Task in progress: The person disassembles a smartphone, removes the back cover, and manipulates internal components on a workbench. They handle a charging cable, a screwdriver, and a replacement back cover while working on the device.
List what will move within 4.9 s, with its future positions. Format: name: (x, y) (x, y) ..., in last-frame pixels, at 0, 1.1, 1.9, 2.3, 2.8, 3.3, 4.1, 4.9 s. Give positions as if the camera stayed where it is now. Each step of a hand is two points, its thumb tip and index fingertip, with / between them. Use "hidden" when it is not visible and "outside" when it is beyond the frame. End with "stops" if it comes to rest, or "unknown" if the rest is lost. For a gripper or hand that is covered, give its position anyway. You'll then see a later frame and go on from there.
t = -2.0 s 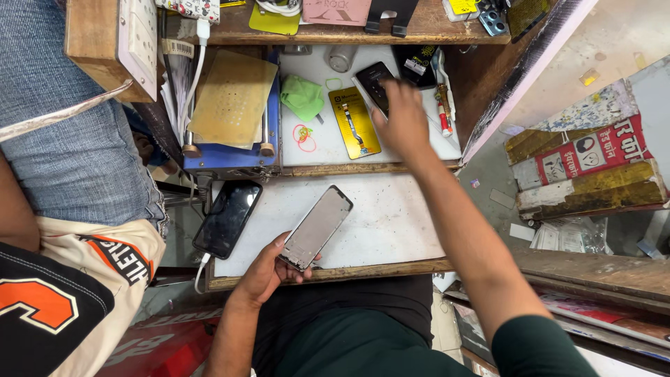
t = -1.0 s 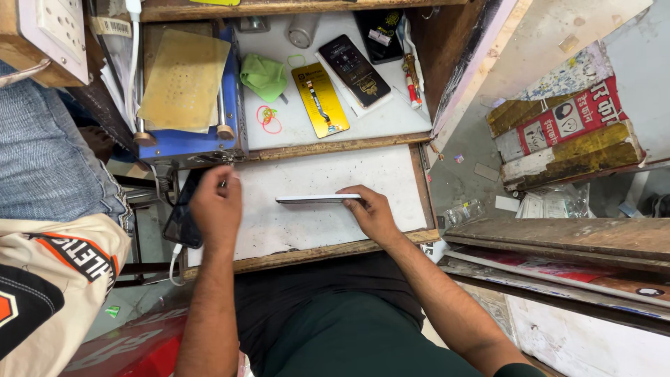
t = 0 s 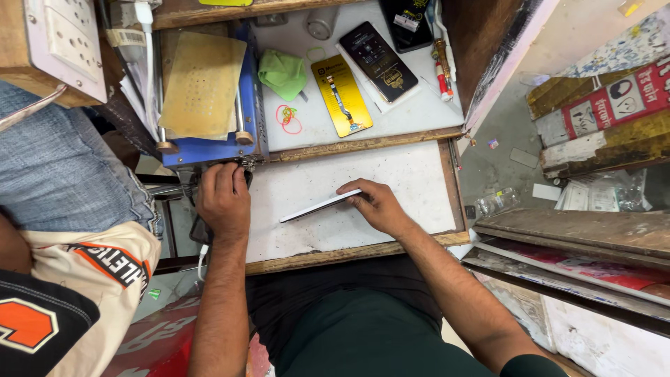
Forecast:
smartphone body without screen: (320, 208) (348, 202) (351, 198) (348, 204) (324, 211) (366, 225) stops
white phone back cover: (320, 204) (350, 198) (353, 195) (351, 200) (324, 206) hidden hidden hidden
small white SIM tray: hidden hidden hidden hidden (261, 194) (326, 197) hidden (336, 189)
left hand: (241, 168)/(233, 165) (339, 199)/(344, 190) (341, 205)/(344, 195) (339, 201)/(345, 196) (276, 175)/(273, 170) (337, 197)/(338, 192) (346, 199)/(347, 200) (341, 194)/(342, 191)
right hand: (348, 201)/(341, 192) (347, 206)/(345, 195) (346, 205)/(342, 196) (346, 206)/(344, 197) (352, 201)/(347, 197) (357, 184)/(354, 190) (349, 185)/(351, 187) (348, 185)/(349, 188)

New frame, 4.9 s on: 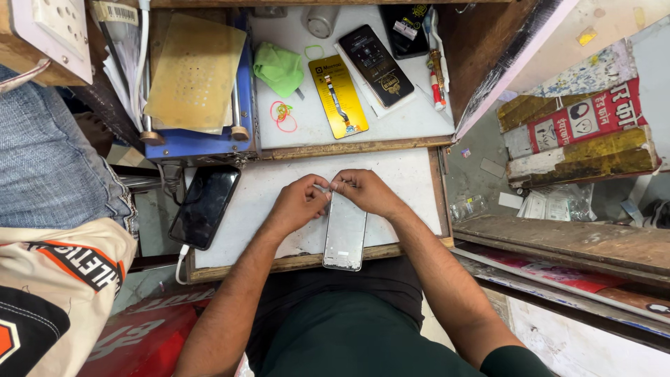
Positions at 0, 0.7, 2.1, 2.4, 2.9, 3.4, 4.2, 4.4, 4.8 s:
smartphone body without screen: (345, 229) (339, 196) (321, 209) (326, 209) (328, 205) (327, 203) (338, 205) (343, 205) (359, 215)
white phone back cover: hidden (336, 181) (329, 202) (333, 203) (327, 190) (327, 187) (341, 191) (346, 193) (353, 200)
small white SIM tray: (319, 190) (297, 190) stops
left hand: (325, 195)/(325, 192) (289, 210)/(287, 193) (318, 195)/(298, 184) (324, 196)/(303, 183) (343, 217)/(316, 182) (350, 211)/(302, 168) (351, 216)/(321, 175) (349, 216)/(327, 178) (362, 227)/(358, 190)
right hand: (332, 186)/(332, 189) (389, 167)/(375, 170) (360, 226)/(343, 207) (357, 222)/(341, 201) (344, 200)/(330, 181) (349, 201)/(341, 188) (365, 200)/(356, 192) (367, 203)/(355, 193) (384, 221)/(363, 197)

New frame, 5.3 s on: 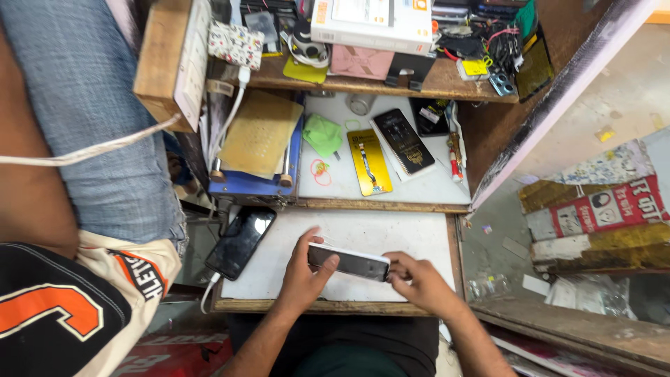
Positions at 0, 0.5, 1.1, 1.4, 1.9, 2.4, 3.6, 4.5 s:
smartphone body without screen: (350, 263) (348, 262) (371, 273) (379, 268) (376, 271) (380, 275) (364, 260) (374, 266)
white phone back cover: (351, 252) (353, 254) (373, 264) (376, 265) (381, 267) hidden (365, 243) (378, 252)
left hand: (336, 258)/(315, 229) (338, 242)/(331, 239) (371, 258)/(364, 249) (384, 264)/(382, 249) (375, 256)/(371, 237) (382, 264)/(378, 246) (377, 281)/(337, 229) (358, 285)/(364, 242)
right hand: (391, 279)/(382, 256) (379, 274)/(368, 260) (392, 281)/(376, 267) (392, 269)/(384, 254) (393, 283)/(385, 266) (393, 279)/(385, 262) (385, 268)/(374, 238) (403, 278)/(380, 249)

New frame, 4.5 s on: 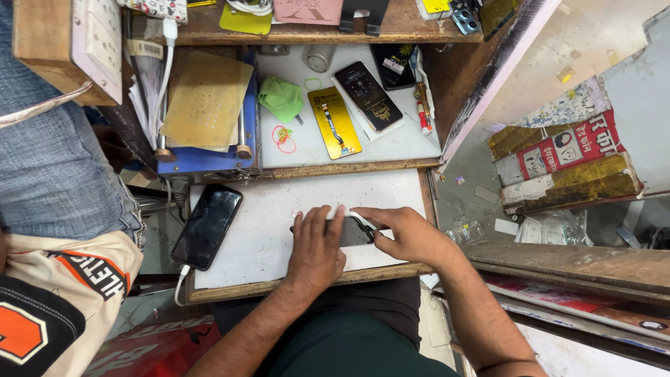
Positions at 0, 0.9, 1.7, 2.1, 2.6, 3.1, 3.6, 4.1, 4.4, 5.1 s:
smartphone body without screen: (349, 231) (315, 224) (296, 228) (303, 224) stops
smartphone in blue ring case: (207, 226) (207, 226) (207, 226) (216, 215) (212, 244) (227, 250) (225, 252) (221, 246) (208, 258) (167, 279)
white charging cable: (179, 284) (179, 284) (179, 284) (179, 284) (222, 298) (258, 310) (255, 313) (244, 315) (229, 331) (182, 353)
left hand: (338, 251)/(339, 209) (310, 227)/(321, 208) (292, 232)/(283, 211) (233, 231)/(206, 201) (233, 259)/(178, 231) (211, 266)/(202, 246) (207, 262)/(214, 246) (226, 285)/(219, 246) (189, 271)/(210, 251) (139, 287)/(163, 274)
right hand: (381, 239)/(355, 213) (363, 183)/(348, 181) (356, 207)/(355, 193) (390, 225)/(385, 214) (293, 263)/(276, 251) (251, 234)/(222, 252) (247, 239)/(217, 256) (247, 235)/(215, 253) (232, 251)/(208, 260) (430, 217)/(422, 210)

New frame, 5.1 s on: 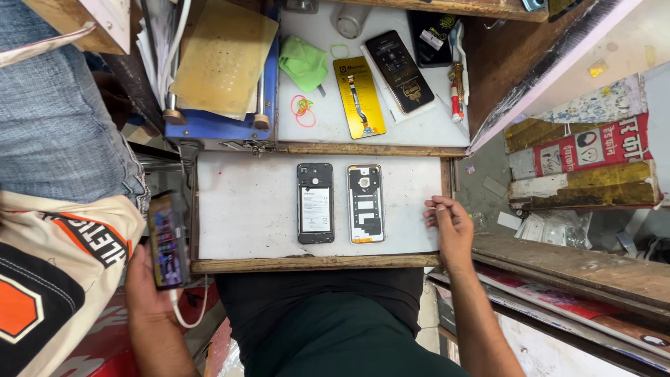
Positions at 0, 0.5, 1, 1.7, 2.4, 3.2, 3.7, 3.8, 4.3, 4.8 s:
smartphone in blue ring case: (167, 241) (148, 276) (125, 283) (113, 280) (113, 273) (128, 275) (148, 258) (146, 259) (219, 192) (219, 198)
white charging cable: (179, 314) (201, 296) (188, 284) (180, 267) (162, 263) (183, 291) (114, 258) (138, 175) (169, 284) (198, 270)
left hand: (138, 245)/(163, 234) (118, 283)/(130, 261) (142, 286)/(116, 273) (75, 293)/(85, 259) (122, 273)/(93, 261) (93, 275)/(112, 245) (163, 261)/(135, 246) (164, 261)/(132, 243) (233, 205)/(209, 181) (278, 218)/(273, 200)
right hand: (440, 205)/(432, 197) (431, 203)/(426, 196) (421, 201)/(415, 195) (411, 196)/(407, 191) (417, 198)/(412, 193) (414, 197)/(409, 192) (408, 197)/(403, 191) (406, 199)/(403, 193) (408, 200)/(405, 194) (413, 206)/(410, 198)

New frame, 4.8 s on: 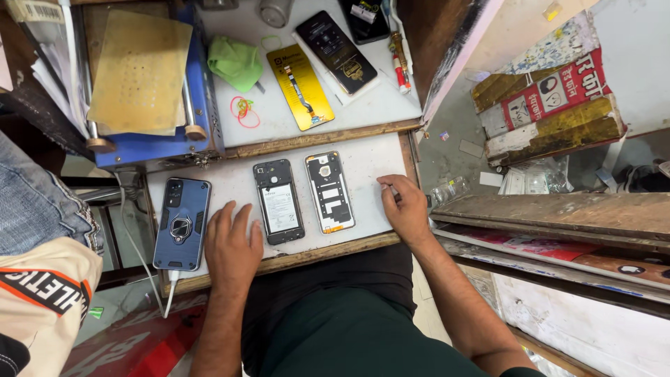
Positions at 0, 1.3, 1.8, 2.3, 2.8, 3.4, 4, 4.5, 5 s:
red and white screwdriver: (401, 73) (401, 73) (401, 73) (401, 73) (412, 82) (297, 234) (256, 184) (269, 182) (269, 177)
left hand: (254, 224)/(244, 208) (285, 230)/(279, 211) (273, 201)/(268, 186) (271, 201)/(268, 189) (268, 205)/(269, 195) (295, 231)/(295, 215) (265, 184)/(249, 167) (269, 186)/(265, 167) (273, 185)/(265, 167)
right hand: (385, 186)/(381, 179) (354, 220)/(348, 212) (369, 211)/(360, 210) (400, 112)/(405, 93) (402, 102)/(408, 96) (311, 254)/(305, 239) (314, 213)/(312, 193) stops

